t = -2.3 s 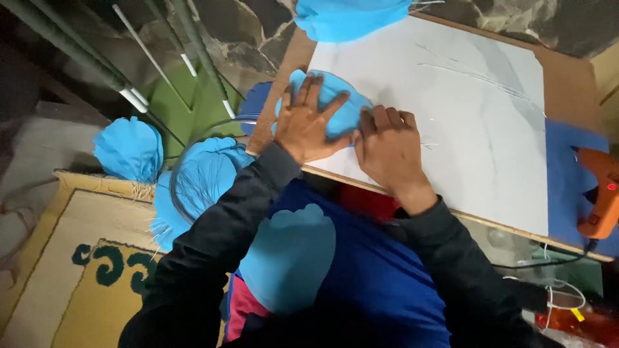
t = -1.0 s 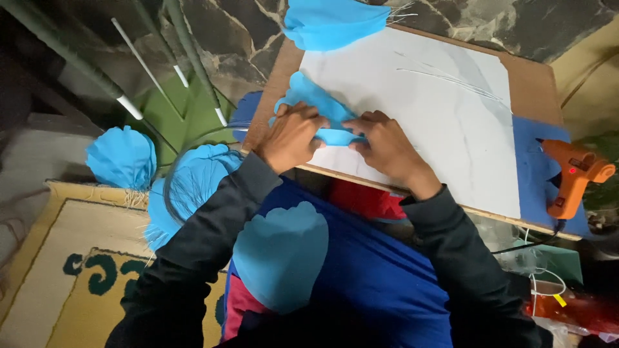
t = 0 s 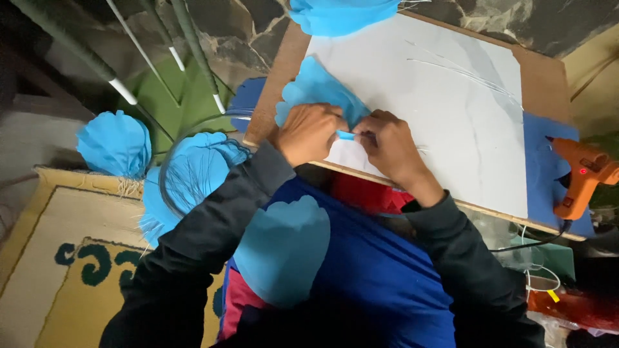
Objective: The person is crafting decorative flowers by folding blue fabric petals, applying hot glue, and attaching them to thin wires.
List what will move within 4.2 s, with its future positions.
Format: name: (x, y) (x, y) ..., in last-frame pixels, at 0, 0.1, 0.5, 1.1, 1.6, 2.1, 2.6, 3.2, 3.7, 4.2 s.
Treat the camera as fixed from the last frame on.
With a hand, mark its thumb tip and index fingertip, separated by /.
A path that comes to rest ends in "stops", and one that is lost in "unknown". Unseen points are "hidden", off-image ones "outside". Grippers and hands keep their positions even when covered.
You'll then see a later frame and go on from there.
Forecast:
light blue scalloped fabric petal with wires: (321, 102) (322, 103) (320, 103) (320, 103) (322, 105) (329, 109) (327, 111) (330, 114) (325, 115) (321, 114)
left hand: (335, 133)/(339, 135) (334, 135)/(337, 139) (335, 131)/(334, 140) (334, 128)/(344, 136) (335, 129)/(347, 136) (341, 153)/(347, 139) (343, 173)/(340, 133) (329, 151)/(331, 122) (338, 154)/(331, 133) (326, 155)/(311, 133)
right hand: (361, 137)/(356, 135) (360, 138)/(355, 137) (368, 140)/(361, 133) (366, 137)/(359, 134) (366, 138)/(359, 137) (371, 145)/(355, 141) (361, 154)/(349, 141) stops

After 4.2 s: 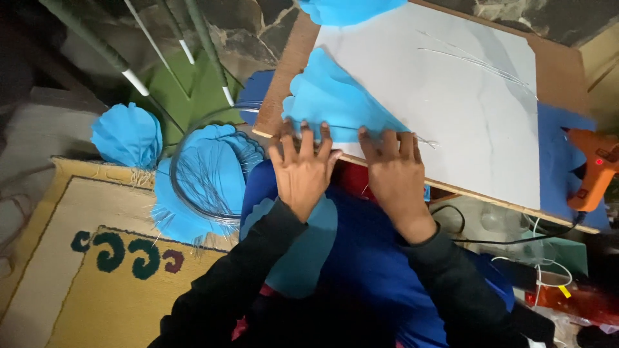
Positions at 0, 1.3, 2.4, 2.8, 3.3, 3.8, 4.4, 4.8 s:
light blue scalloped fabric petal with wires: (335, 104) (378, 100) (409, 60) (393, 75) (375, 88) (371, 92) (367, 88) (365, 88)
left hand: (338, 147)/(324, 124) (346, 123)/(244, 42) (410, 131)/(402, 111) (382, 116)/(333, 82) (368, 116)/(350, 75) (367, 132)/(371, 130) (340, 211)/(339, 221) (381, 143)/(368, 112)
right hand: (375, 146)/(363, 133) (435, 178)/(441, 171) (436, 143)/(439, 143) (424, 132)/(427, 130) (414, 130)/(422, 122) (413, 135)/(399, 138) (401, 145)/(380, 133) (394, 146)/(380, 134)

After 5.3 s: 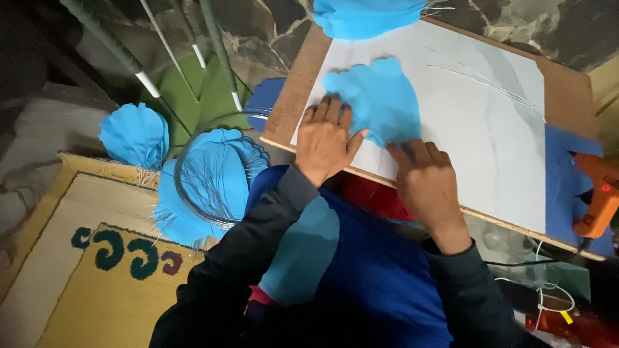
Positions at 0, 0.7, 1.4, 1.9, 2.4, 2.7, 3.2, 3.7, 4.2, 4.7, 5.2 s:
light blue scalloped fabric petal with wires: (377, 102) (378, 102) (380, 97) (387, 102) (388, 106) (388, 106) (383, 119) (383, 125) (386, 123) stops
left hand: (368, 129)/(347, 105) (358, 122)/(343, 102) (406, 116)/(409, 99) (411, 116)/(408, 75) (421, 127)/(413, 75) (422, 129)/(412, 74) (417, 129)/(393, 79) (422, 199)/(435, 146) (425, 213)/(442, 147) (420, 217)/(448, 157) (423, 217)/(452, 159)
right hand: (404, 159)/(389, 148) (405, 162)/(390, 147) (410, 169)/(400, 145) (416, 164)/(407, 145) (497, 180)/(494, 156) (456, 198)/(468, 180) (466, 215)/(460, 188) (460, 204)/(459, 196) (466, 200)/(470, 188) (471, 199)/(467, 188) (459, 204)/(464, 189)

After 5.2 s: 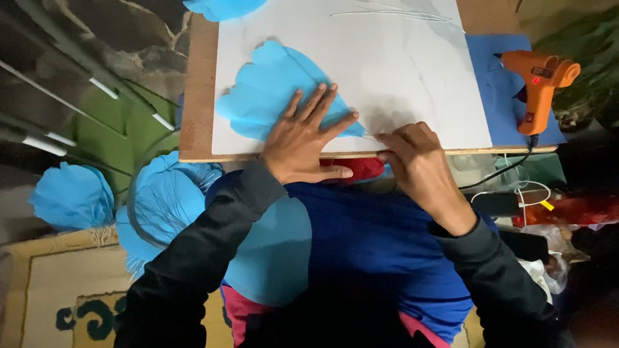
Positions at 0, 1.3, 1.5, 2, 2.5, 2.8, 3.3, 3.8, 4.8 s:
left hand: (351, 179)/(358, 112) (352, 183)/(344, 106) (353, 182)/(343, 107) (340, 161)/(321, 87) (332, 149)/(315, 87) (321, 124)/(307, 78) (323, 128)/(306, 76) (304, 106)/(292, 69) (252, 112)/(240, 73)
right hand: (379, 153)/(377, 138) (379, 127)/(386, 127) (380, 123)/(386, 121) (385, 121)/(389, 120) (380, 105)/(387, 115) (385, 118)/(390, 124) (380, 88)/(388, 108) (389, 100)/(389, 115) (389, 158)/(381, 141)

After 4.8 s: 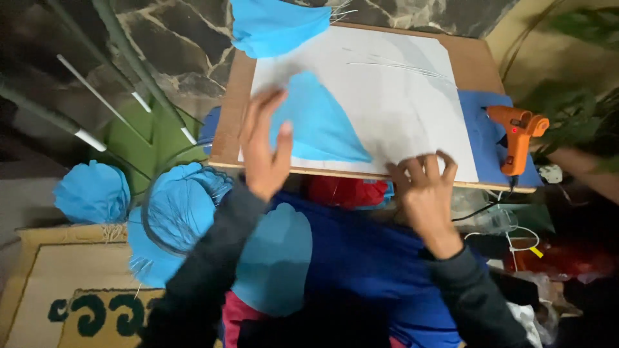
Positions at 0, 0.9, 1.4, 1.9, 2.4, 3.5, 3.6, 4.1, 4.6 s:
light blue scalloped fabric petal with wires: (314, 124) (302, 153) (330, 164) (320, 146) (305, 148) (309, 139) (311, 137) (510, 157) (516, 165)
left hand: (291, 124)/(287, 94) (310, 210)/(310, 184) (322, 219)/(323, 191) (316, 204)/(322, 201) (262, 168)/(265, 149) (323, 216)/(327, 202) (325, 224)/(330, 212) (277, 234)/(277, 233) (264, 220)/(265, 213)
right hand: (396, 177)/(390, 163) (373, 210)/(361, 190) (359, 193)/(349, 192) (333, 245)/(318, 257) (333, 247)/(326, 264) (340, 251)/(333, 269) (342, 250)/(335, 268) (454, 276)/(452, 287) (451, 277)/(446, 296)

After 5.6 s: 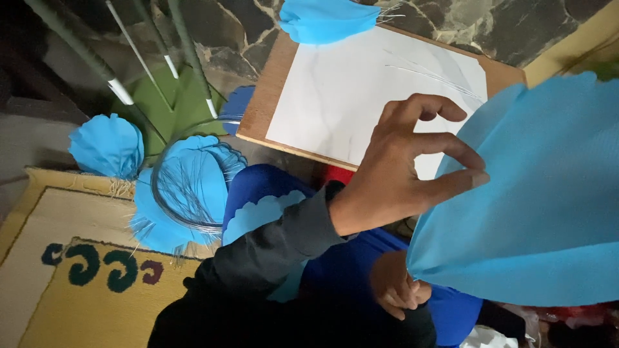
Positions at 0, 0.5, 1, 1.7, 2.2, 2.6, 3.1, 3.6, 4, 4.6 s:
light blue scalloped fabric petal with wires: (532, 198) (538, 193) (484, 157) (402, 102) (369, 121) (365, 121) (382, 113) (376, 121) (375, 124) (378, 126)
left hand: (475, 184)/(473, 175) (445, 169)/(445, 172) (228, 106)/(215, 87) (187, 184)/(165, 165) (325, 159)/(321, 116) (318, 156)/(302, 105) (196, 145)/(220, 103) (213, 147)/(230, 137) (237, 155)/(234, 140) (222, 161)/(191, 125)
right hand: (368, 303)/(359, 291) (339, 287)/(338, 280) unknown

